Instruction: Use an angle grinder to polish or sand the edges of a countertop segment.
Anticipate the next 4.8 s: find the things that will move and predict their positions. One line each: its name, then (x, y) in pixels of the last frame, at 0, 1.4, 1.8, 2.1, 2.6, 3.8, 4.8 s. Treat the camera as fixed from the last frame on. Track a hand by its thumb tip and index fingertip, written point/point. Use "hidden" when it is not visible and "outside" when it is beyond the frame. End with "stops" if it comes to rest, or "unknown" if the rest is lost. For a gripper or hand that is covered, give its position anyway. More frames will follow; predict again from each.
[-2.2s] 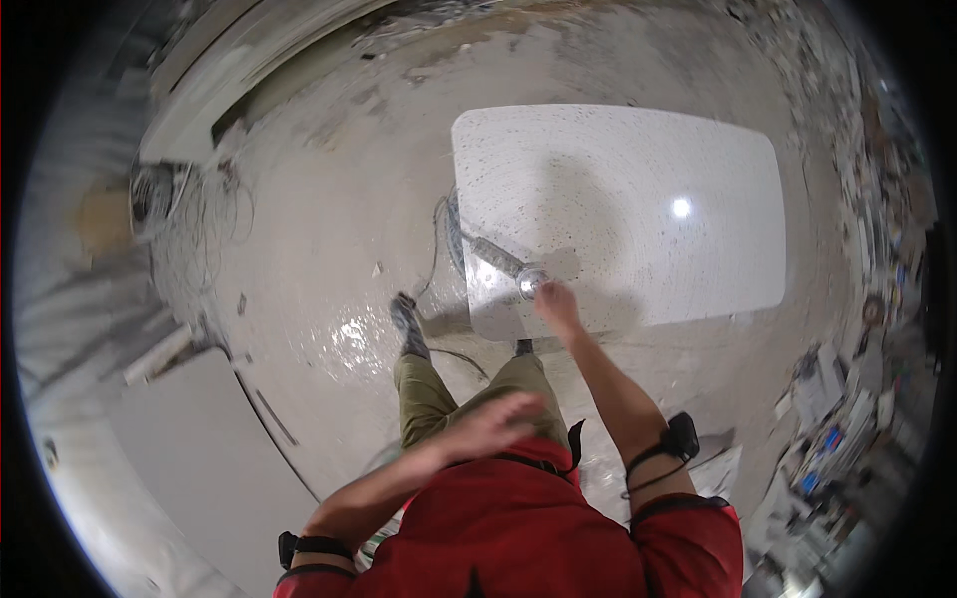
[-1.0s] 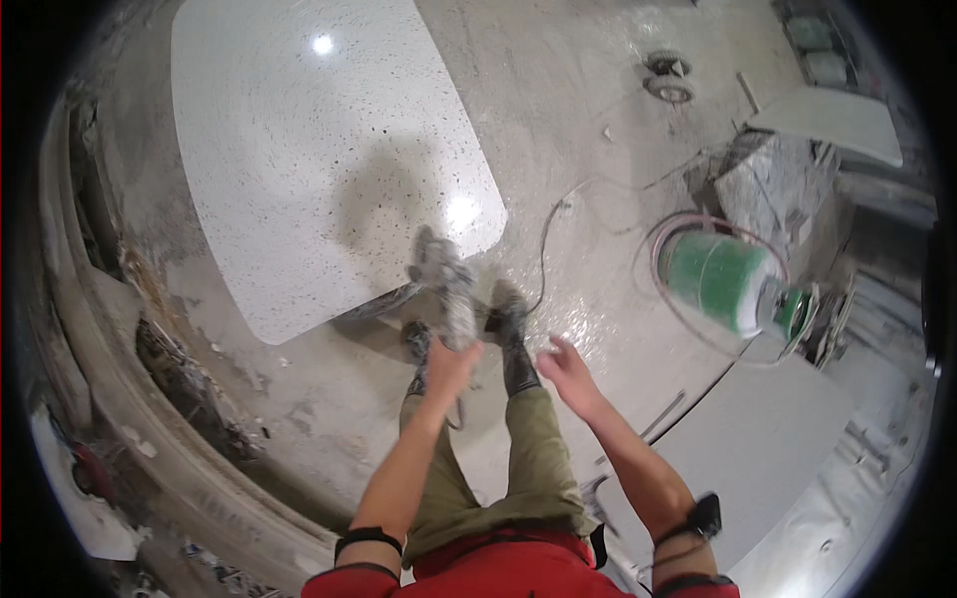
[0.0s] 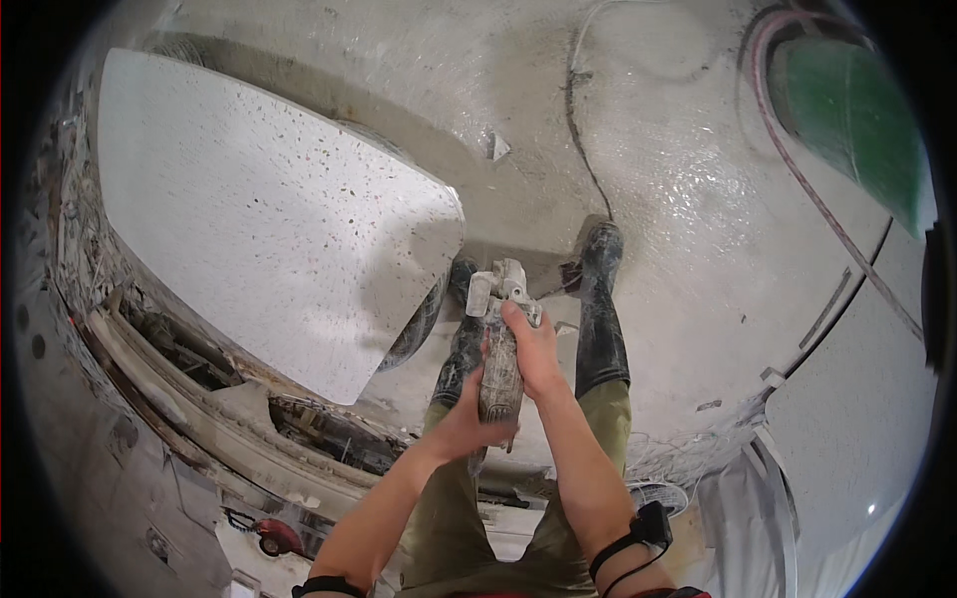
dusty gray corded angle grinder: (501, 351) (451, 350) (458, 339) (474, 322) (468, 323) (453, 341) (455, 257)
left hand: (512, 423)/(490, 370) (503, 378)/(472, 330) (513, 369)/(480, 325) (540, 352)/(503, 314) (530, 354)/(491, 311) (499, 373)/(467, 328) (588, 265)/(548, 259)
right hand: (508, 303)/(505, 311) (508, 299)/(478, 320) (514, 292)/(489, 312) (521, 275)/(509, 291) (515, 274)/(501, 291) (507, 297)/(479, 317) (532, 212)/(543, 225)

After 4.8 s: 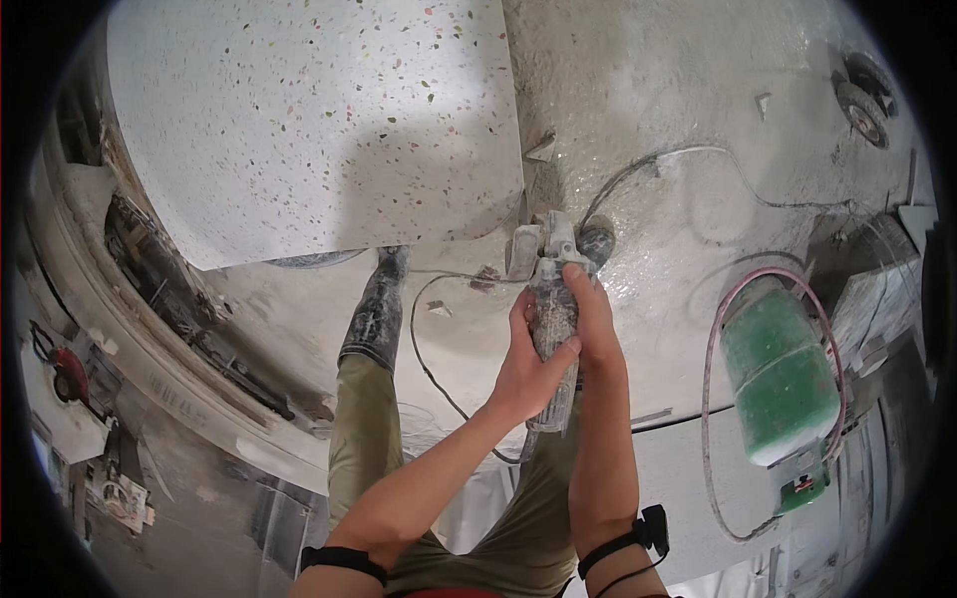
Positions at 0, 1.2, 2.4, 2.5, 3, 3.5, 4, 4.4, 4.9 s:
dusty gray corded angle grinder: (553, 320) (561, 318) (554, 320) (550, 328) (557, 324) (536, 331) (532, 332) (558, 311) (540, 323)
left hand: (574, 339)/(530, 292) (581, 340)/(533, 293) (574, 344)/(529, 297) (574, 347)/(530, 300) (576, 343)/(529, 293) (554, 351)/(509, 303) (550, 355)/(508, 303) (578, 333)/(530, 282) (559, 349)/(515, 296)
right hand: (568, 265)/(552, 267) (571, 268)/(554, 274) (567, 266)/(553, 269) (561, 274)/(549, 279) (573, 267)/(551, 275) (561, 277)/(531, 289) (552, 281)/(529, 287) (579, 254)/(556, 259) (569, 268)/(537, 283)

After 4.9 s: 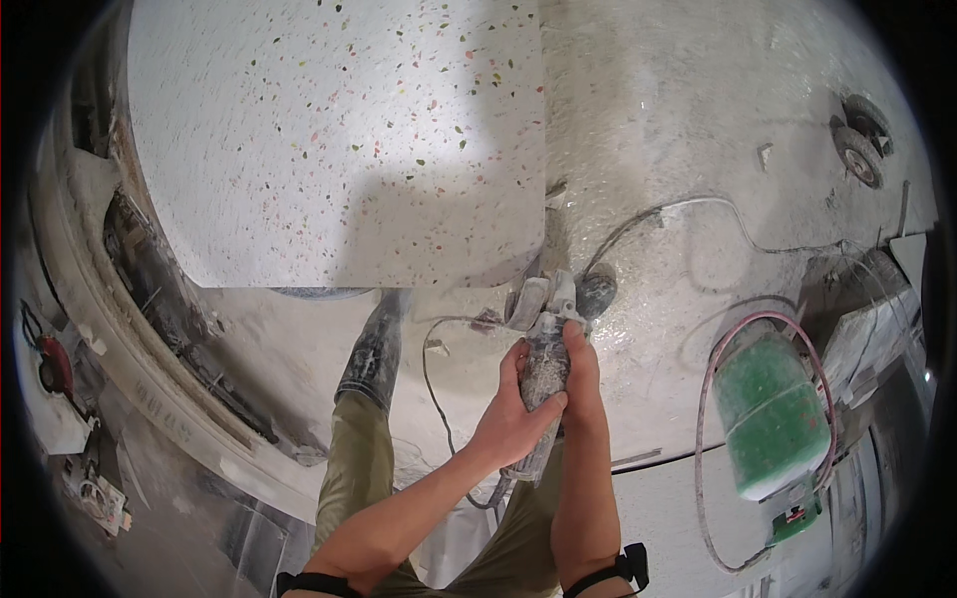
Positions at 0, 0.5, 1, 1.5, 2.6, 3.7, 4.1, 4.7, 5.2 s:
dusty gray corded angle grinder: (543, 371) (510, 384) (552, 360) (544, 360) (515, 376) (469, 384) (470, 376) (451, 367) (425, 359)
left hand: (561, 397)/(519, 343) (523, 405)/(495, 353) (566, 381)/(523, 336) (563, 378)/(523, 331) (524, 394)/(493, 341) (479, 409)/(451, 352) (483, 402)/(457, 341) (455, 399)/(450, 343) (432, 388)/(420, 327)
right hand: (574, 319)/(541, 331) (540, 341)/(519, 340) (575, 308)/(563, 299) (571, 310)/(556, 302) (545, 326)/(523, 320) (512, 347)/(472, 347) (515, 337)/(476, 336) (497, 336)/(470, 327) (475, 329)/(445, 315)

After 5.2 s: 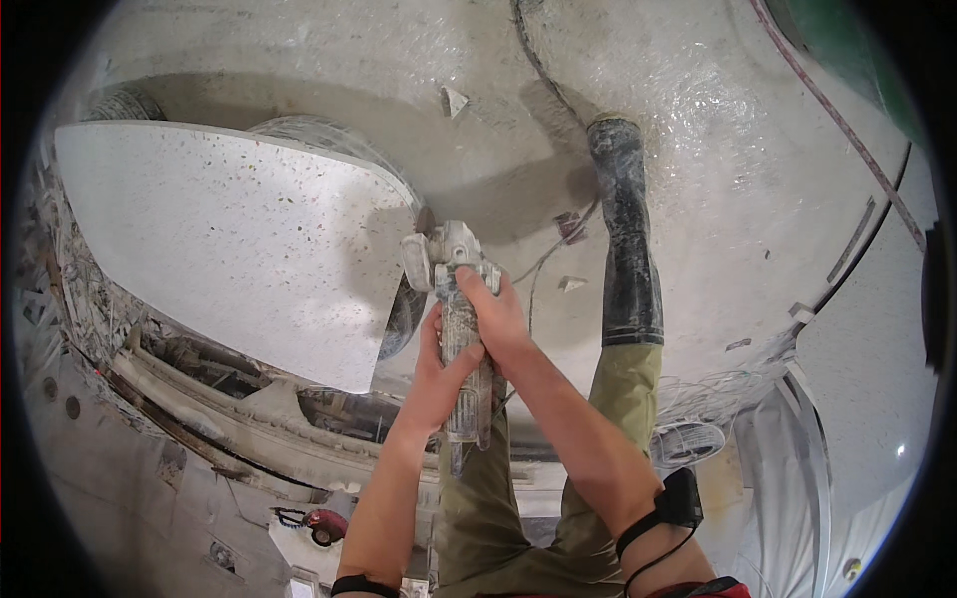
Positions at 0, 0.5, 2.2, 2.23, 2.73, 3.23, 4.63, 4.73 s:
dusty gray corded angle grinder: (461, 326) (448, 344) (527, 242) (526, 241) (516, 217) (535, 252) (533, 266) (526, 284)
left hand: (474, 347)/(443, 305) (459, 359)/(427, 318) (556, 253)/(507, 232) (557, 257)/(506, 235) (543, 230)/(500, 215) (558, 264)/(514, 241) (554, 278)/(509, 251) (543, 300)/(499, 269)
right hand: (462, 271)/(467, 275) (454, 289)/(454, 292) (484, 181)/(489, 213) (487, 184)/(493, 214) (472, 162)/(482, 193) (503, 189)/(505, 216) (501, 202)/(501, 231) (504, 222)/(499, 250)

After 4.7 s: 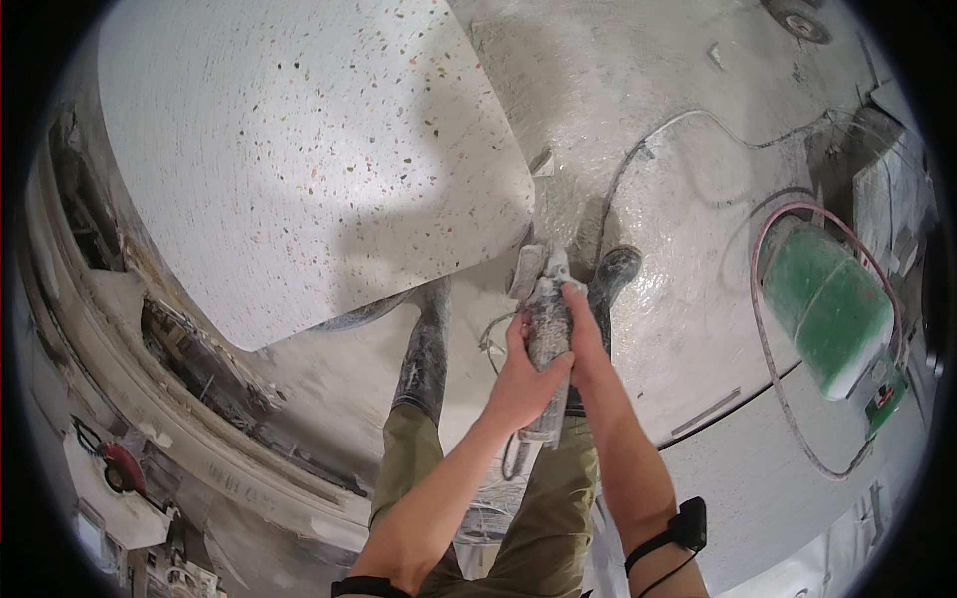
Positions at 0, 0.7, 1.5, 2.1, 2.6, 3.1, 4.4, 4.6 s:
dusty gray corded angle grinder: (547, 338) (508, 339) (494, 356) (476, 356) (483, 349) (546, 312) (535, 327) (518, 339)
left hand: (566, 356)/(522, 314) (526, 365)/(486, 316) (506, 372)/(479, 329) (496, 372)/(468, 329) (497, 367)/(467, 323) (562, 324)/(535, 298) (555, 340)/(533, 319) (531, 357)/(506, 331)
right hand: (561, 286)/(535, 301) (538, 296)/(507, 302) (526, 308)/(501, 311) (504, 307)/(483, 313) (515, 299)/(492, 301) (570, 252)/(549, 256) (550, 281)/(542, 281) (540, 295)/(524, 297)

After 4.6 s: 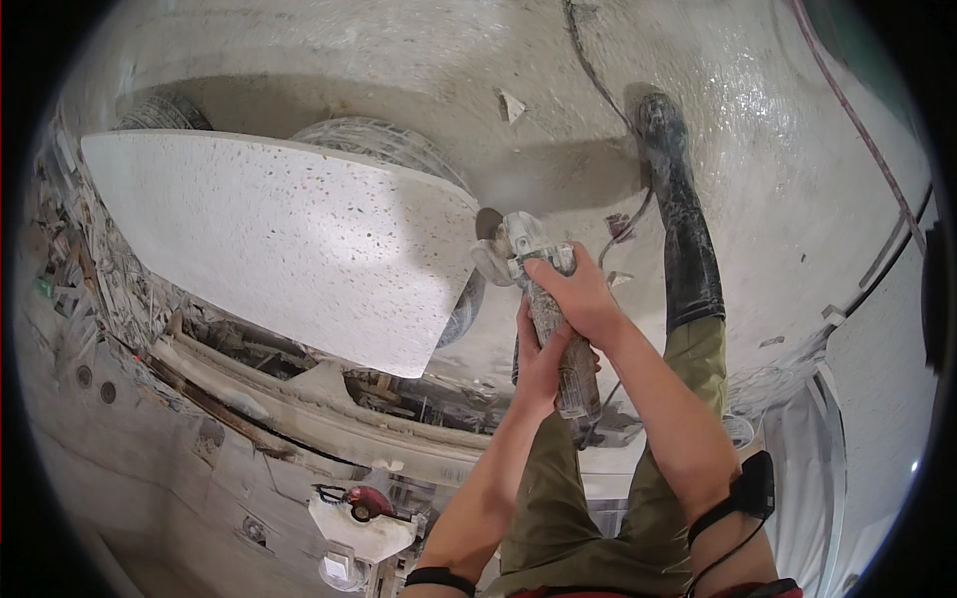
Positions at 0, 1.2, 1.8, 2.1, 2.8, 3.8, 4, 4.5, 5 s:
dusty gray corded angle grinder: (549, 306) (522, 321) (522, 323) (529, 321) (561, 283) (602, 482) (609, 553) (576, 579) (458, 548)
left hand: (564, 321)/(546, 298) (541, 346)/(505, 304) (539, 346)/(497, 306) (541, 343)/(501, 303) (578, 308)/(533, 274) (594, 513)/(556, 450) (504, 507)/(504, 459) (490, 557)/(493, 530) (435, 559)/(441, 536)
right hand: (529, 267)/(551, 255) (536, 273)/(509, 294) (539, 273)/(506, 298) (541, 272)/(509, 293) (554, 227)/(538, 256) (631, 463)/(594, 442) (623, 581)/(598, 541) outside/(587, 592) (477, 569)/(466, 549)

